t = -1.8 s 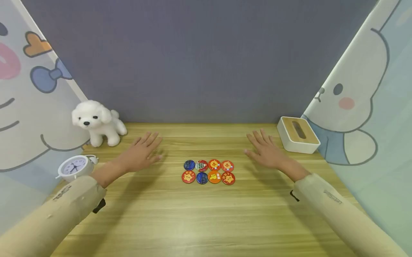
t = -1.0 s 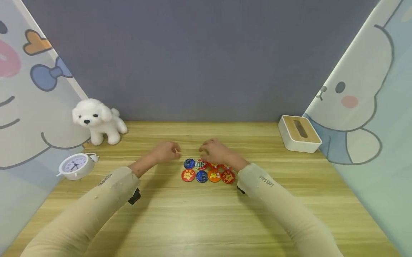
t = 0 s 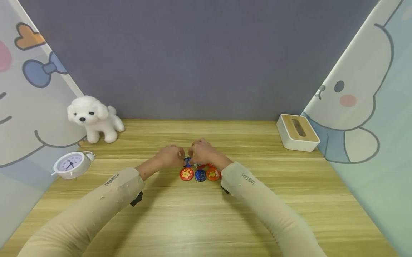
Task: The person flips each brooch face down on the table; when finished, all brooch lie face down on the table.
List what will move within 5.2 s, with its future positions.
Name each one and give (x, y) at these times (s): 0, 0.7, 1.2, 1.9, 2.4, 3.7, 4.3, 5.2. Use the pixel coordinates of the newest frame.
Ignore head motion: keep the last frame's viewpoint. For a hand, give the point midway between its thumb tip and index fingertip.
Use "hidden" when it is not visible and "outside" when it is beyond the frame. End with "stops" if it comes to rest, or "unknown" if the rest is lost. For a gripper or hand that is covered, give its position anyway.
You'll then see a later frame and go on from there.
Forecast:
blue round brooch with white back: (187, 162) (187, 162) (188, 161) (185, 160) (184, 157) stops
left hand: (183, 162) (183, 163) (183, 162) (177, 158) (177, 155) stops

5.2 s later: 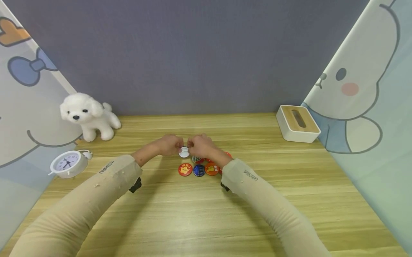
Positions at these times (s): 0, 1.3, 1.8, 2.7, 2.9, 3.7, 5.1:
left hand: (179, 151) (182, 154) (181, 155) (181, 154) (181, 154) (192, 156) (193, 157)
right hand: (187, 152) (190, 156) (191, 155) (190, 154) (191, 153) (201, 159) (201, 157)

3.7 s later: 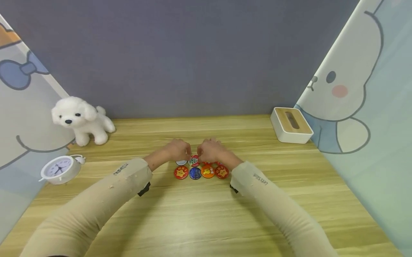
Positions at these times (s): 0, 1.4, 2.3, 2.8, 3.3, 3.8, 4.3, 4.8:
red and green round brooch with white back: (194, 161) (193, 159) (193, 155) (192, 154) (195, 154) (195, 151) (193, 148) (194, 152)
left hand: (188, 159) (189, 160) (185, 154) (185, 155) (186, 152) (188, 156) (189, 148) (190, 150)
right hand: (197, 162) (197, 160) (189, 163) (188, 164) (199, 157) (198, 154) (197, 156) (196, 151)

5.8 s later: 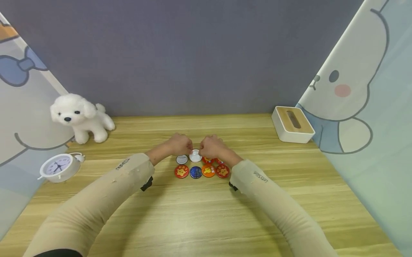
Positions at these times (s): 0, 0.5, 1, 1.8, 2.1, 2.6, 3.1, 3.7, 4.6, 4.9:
left hand: (190, 154) (189, 155) (189, 155) (187, 156) (187, 156) (187, 156) (187, 156) (192, 150) (203, 157) (203, 158)
right hand: (203, 155) (202, 156) (202, 156) (202, 156) (201, 156) (201, 156) (201, 155) (212, 153) (210, 158) (209, 159)

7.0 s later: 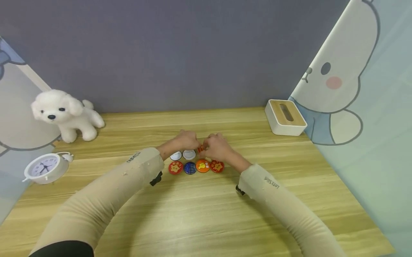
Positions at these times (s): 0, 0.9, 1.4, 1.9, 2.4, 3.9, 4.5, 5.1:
right hand: (199, 157) (207, 145) (208, 148) (207, 147) (206, 149) stops

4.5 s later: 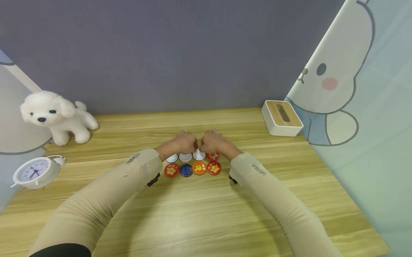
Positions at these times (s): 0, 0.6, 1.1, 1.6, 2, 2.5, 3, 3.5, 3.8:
left hand: (194, 151) (195, 151) (195, 151) (193, 151) (197, 147) (206, 150) (208, 155) stops
right hand: (203, 152) (203, 153) (203, 152) (204, 150) (214, 149) (217, 152) (215, 155) stops

